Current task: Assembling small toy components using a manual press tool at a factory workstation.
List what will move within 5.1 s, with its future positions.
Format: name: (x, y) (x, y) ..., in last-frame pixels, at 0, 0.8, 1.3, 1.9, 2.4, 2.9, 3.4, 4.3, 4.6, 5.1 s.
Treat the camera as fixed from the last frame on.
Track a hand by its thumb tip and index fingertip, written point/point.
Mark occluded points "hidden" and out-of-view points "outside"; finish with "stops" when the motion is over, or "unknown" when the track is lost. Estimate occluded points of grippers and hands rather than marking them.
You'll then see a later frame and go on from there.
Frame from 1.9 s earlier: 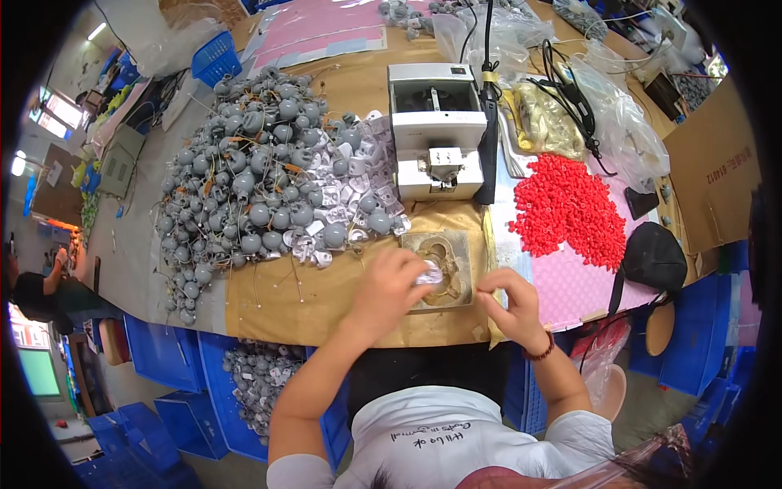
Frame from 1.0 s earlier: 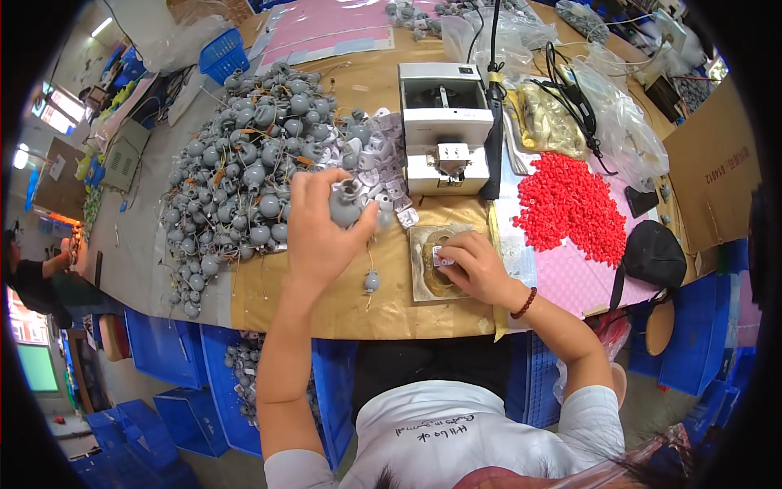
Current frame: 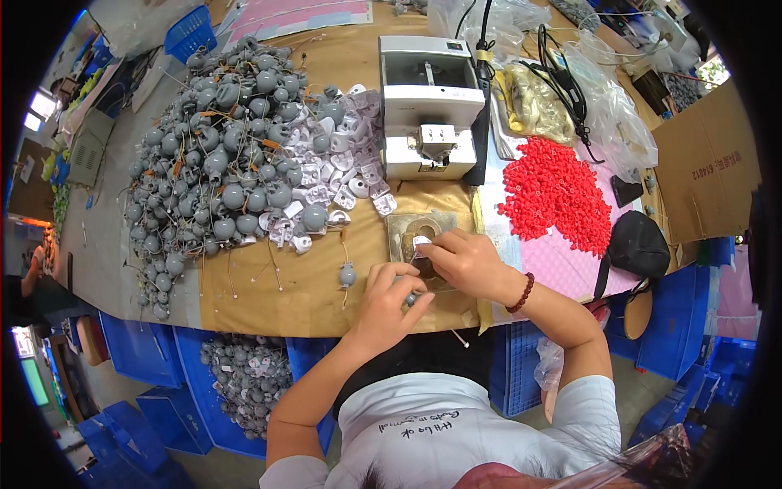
black electric screwdriver: (480, 128) (480, 128) (480, 128) (480, 128) (480, 128) (480, 128) (480, 128) (523, 59) (452, 86) (493, 161)
wired gray ball toy body: (409, 293) hidden hidden (479, 234) (455, 224) (428, 235) (427, 238) (428, 237) (425, 236) (423, 243)
left hand: (420, 299)/(419, 289) (403, 294)/(414, 281) (411, 273)/(421, 249) (410, 273)/(420, 251) (411, 273)/(422, 250) (408, 272)/(420, 253) (423, 261)/(425, 229) (422, 257)/(422, 235) stops
right hand: (437, 264)/(426, 251) (441, 268)/(433, 257) (455, 262)/(442, 248) (472, 247)/(470, 227) (460, 224)/(452, 218) (415, 243)/(442, 232) (467, 190)/(464, 168) (467, 88)/(499, 39) (416, 118)/(431, 85) (426, 209)/(447, 176)

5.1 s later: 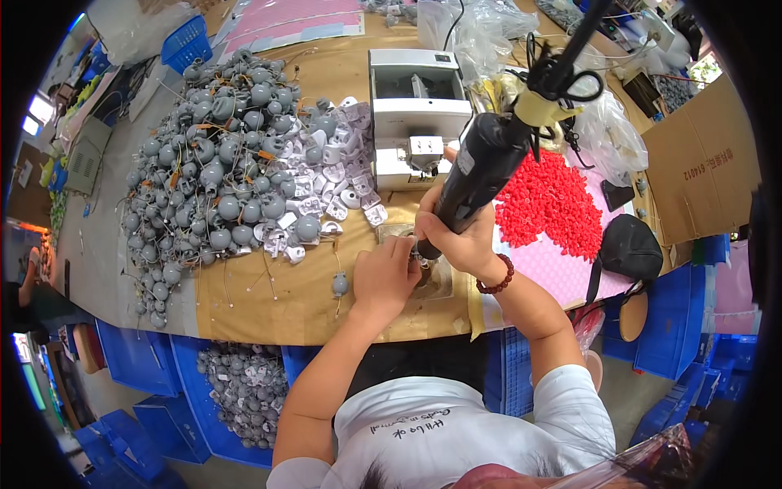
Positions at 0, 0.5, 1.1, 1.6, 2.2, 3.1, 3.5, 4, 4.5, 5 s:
black electric screwdriver: (479, 171) (487, 184) (488, 235) (512, 143) (468, 138) stops
wired gray ball toy body: (307, 227) (307, 227) (307, 227) (307, 227) (307, 227) (307, 227) (307, 227) (307, 227) (317, 242) (379, 293)
small white plastic shell: hidden hidden (377, 215) (377, 215) (377, 215) (374, 212) (372, 231) (411, 254) stops
left hand: (412, 265)/(411, 243) (413, 265)/(411, 247) (414, 267)/(410, 247) (412, 264)/(409, 239) (413, 269)/(413, 252) (360, 237)/(374, 220) (371, 251)/(372, 233) (394, 262)/(401, 228) (324, 257)/(318, 228) (397, 301)/(379, 275)
right hand: (415, 219)/(434, 187) (414, 233)/(428, 201) (412, 256)/(434, 197) (467, 164)/(481, 141) (425, 222)/(422, 217) (496, 226)/(494, 224) (496, 224)/(494, 220) (424, 264)/(423, 256) (419, 273)/(415, 250) (428, 275)/(421, 265)

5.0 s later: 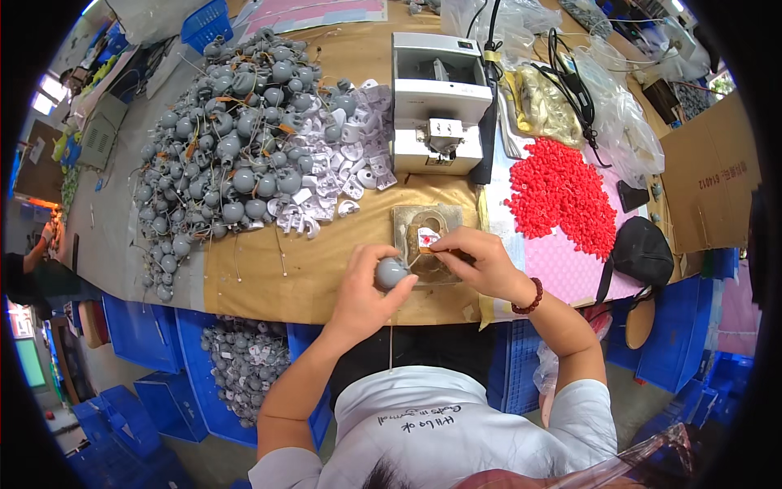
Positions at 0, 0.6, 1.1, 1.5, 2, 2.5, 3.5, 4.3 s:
wired gray ball toy body: (391, 273) (410, 262) (439, 240) (466, 221) (450, 220) (434, 226) stops
left hand: (408, 282)/(392, 255) (423, 273)/(409, 248) (413, 269)/(425, 243) stops
right hand: (441, 258)/(435, 248) (445, 259)/(430, 242) (462, 257)/(442, 241) (458, 230)/(456, 216) (456, 228)/(445, 210) (434, 236)/(447, 226) (433, 240)/(431, 211) (432, 240)/(433, 199)

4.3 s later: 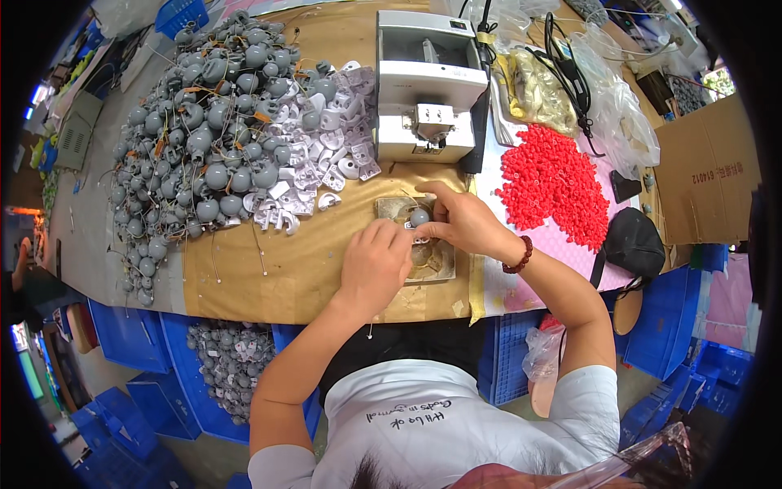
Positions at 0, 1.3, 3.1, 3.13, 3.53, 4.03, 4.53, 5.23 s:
black electric screwdriver: (479, 115) (488, 44) (527, 113) (526, 110) (482, 106) stops
wired gray ball toy body: (418, 219) (421, 225) (420, 223) (423, 223) (422, 231) (262, 358) hidden hidden
left hand: (403, 256)/(410, 234) (413, 242)/(413, 220) (413, 242)/(410, 217) (414, 243)/(412, 219) (413, 244)/(414, 225) (266, 355)/(269, 336) (329, 214)/(332, 198) (417, 249)/(412, 221)
right hand: (419, 234)/(419, 189) (428, 59)/(452, 27) (481, 134)/(499, 106) (491, 126)/(504, 106) (414, 207)/(411, 187) (471, 207)/(468, 196) (496, 203)/(493, 198) (424, 242)/(430, 235)

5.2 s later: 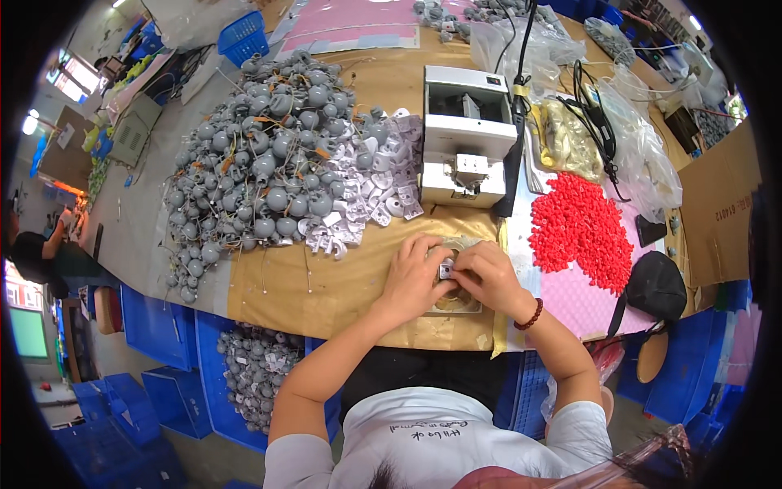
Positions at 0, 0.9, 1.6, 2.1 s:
wired gray ball toy body: (364, 160) (378, 150) (421, 285) (416, 309)
left hand: (449, 283)/(447, 258) (369, 109)/(373, 117) (441, 290)/(436, 249) (433, 312)/(425, 298)
right hand: (456, 277)/(461, 271) (466, 261)/(466, 242) (453, 295)/(428, 273) (463, 281)/(460, 274)

